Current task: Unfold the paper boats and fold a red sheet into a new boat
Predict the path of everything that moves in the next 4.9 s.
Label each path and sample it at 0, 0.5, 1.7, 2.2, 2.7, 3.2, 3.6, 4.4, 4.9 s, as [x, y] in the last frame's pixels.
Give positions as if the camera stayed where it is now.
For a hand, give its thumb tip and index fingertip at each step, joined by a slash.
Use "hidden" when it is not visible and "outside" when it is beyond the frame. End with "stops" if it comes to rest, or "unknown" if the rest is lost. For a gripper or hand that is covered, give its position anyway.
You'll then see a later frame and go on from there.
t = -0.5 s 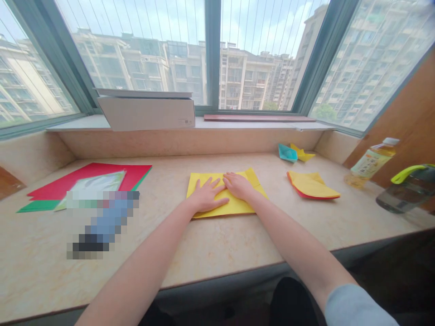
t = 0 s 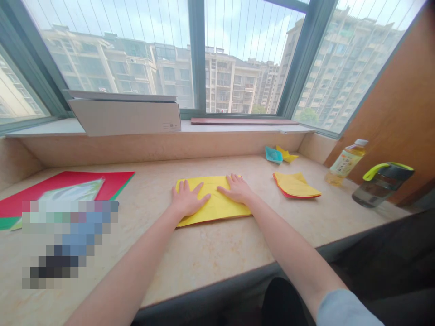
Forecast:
teal origami paper: [273, 156] [273, 156] [235, 145] [203, 167] [198, 179] [206, 185] [203, 180] [212, 179] [214, 183]
left hand: [211, 195]/[202, 183] [211, 192]/[209, 179] [211, 188]/[213, 184] [197, 177]/[193, 175] [193, 177]/[197, 180] [204, 183]/[204, 186] [199, 179]/[196, 182] [202, 179]/[201, 179] [196, 178]/[198, 171]
right hand: [218, 188]/[227, 176] [258, 164]/[256, 159] [250, 152]/[247, 152] [220, 181]/[218, 181] [212, 195]/[209, 196] [215, 198]/[214, 199] [221, 184]/[221, 190] [239, 171]/[235, 177] [240, 169]/[236, 173]

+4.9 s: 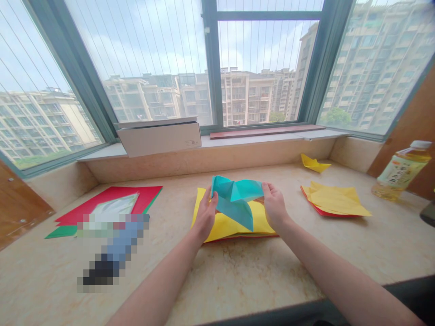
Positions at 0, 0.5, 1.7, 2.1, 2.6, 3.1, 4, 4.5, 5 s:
teal origami paper: [235, 197] [234, 212] [234, 221] [235, 216] [237, 221] [237, 219] [234, 214] [236, 210] [236, 210]
left hand: [218, 192]/[219, 185] [220, 195]/[222, 192] [221, 197]/[224, 202] [222, 197]/[226, 198] [228, 199]/[231, 195] [228, 201]/[231, 191] [222, 197]/[225, 202] [218, 190]/[228, 191] [214, 190]/[222, 200]
right hand: [263, 182]/[258, 186] [253, 191]/[249, 184] [242, 212]/[242, 219] [248, 202]/[248, 212] [248, 208]/[239, 201] [248, 203]/[245, 204] [246, 195]/[247, 198] [249, 191]/[248, 192] [248, 193]/[246, 193]

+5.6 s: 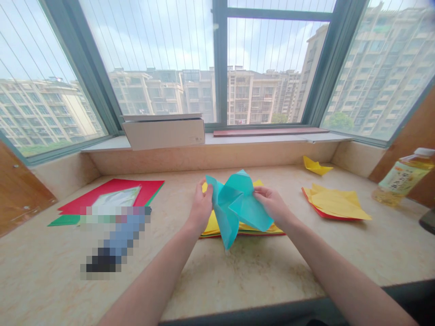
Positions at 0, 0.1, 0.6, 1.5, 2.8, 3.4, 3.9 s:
teal origami paper: [236, 205] [237, 204] [239, 198] [249, 218] [238, 210] [246, 198] [238, 210]
left hand: [213, 183]/[208, 178] [220, 188]/[208, 174] [225, 189]/[218, 181] [234, 200]/[240, 201] [219, 188]/[221, 191] [209, 192]/[214, 188] unknown
right hand: [252, 193]/[247, 193] [253, 192]/[249, 191] [258, 187]/[253, 185] unknown

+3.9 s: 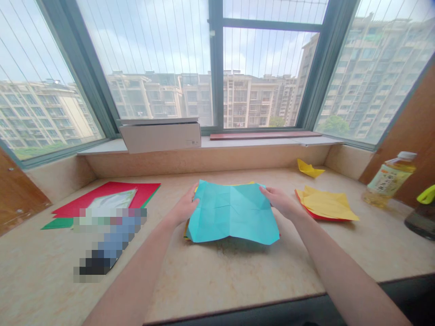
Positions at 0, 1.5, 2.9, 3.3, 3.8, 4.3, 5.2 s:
teal origami paper: [232, 212] [229, 210] [229, 210] [234, 209] [232, 207] [235, 195] [234, 192]
stack of large yellow and red sheets: [187, 230] [187, 230] [187, 230] [234, 234] [232, 234] [233, 157] [234, 164]
right hand: [258, 192]/[255, 197] [232, 226]/[227, 210] [248, 202]/[253, 190] [256, 199]/[260, 185] [255, 203]/[255, 190] [261, 186]/[263, 177] [267, 182]/[269, 174]

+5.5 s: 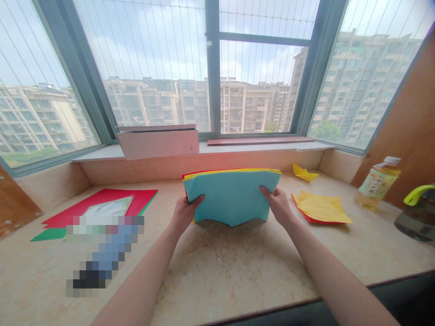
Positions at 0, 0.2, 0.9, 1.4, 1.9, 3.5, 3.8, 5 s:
teal origami paper: [232, 197] [233, 195] [230, 212] [232, 217] stops
yellow paper boat: [304, 173] [304, 173] [304, 173] [304, 173] [304, 173] [302, 172] [268, 164] [220, 195]
stack of large yellow and red sheets: [232, 171] [221, 168] [232, 241] [234, 237] stops
left hand: [206, 197]/[205, 195] [205, 196]/[204, 195] [208, 205]/[207, 205] [215, 213]/[221, 214] [232, 207]/[225, 198] unknown
right hand: [262, 188]/[260, 188] [266, 185]/[262, 187] [257, 196]/[262, 194] [253, 201]/[257, 189] [253, 199]/[250, 192] [306, 171]/[305, 173] [280, 164]/[278, 166] [231, 207]/[228, 204]

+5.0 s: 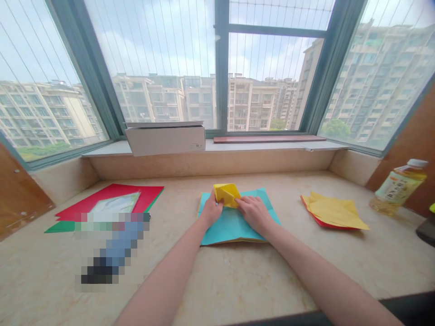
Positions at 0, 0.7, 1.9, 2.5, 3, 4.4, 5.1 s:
left hand: [223, 200]/[224, 193] [224, 201]/[225, 193] [223, 198]/[224, 195] [224, 193]/[224, 191] [209, 184]/[220, 186] [226, 195]/[218, 194] [220, 194]/[221, 190]
right hand: [238, 207]/[234, 204] [244, 205]/[238, 201] [245, 205]/[237, 200] [244, 202]/[239, 202] [244, 202]/[234, 200] [238, 210]/[231, 206] [248, 194]/[241, 196]

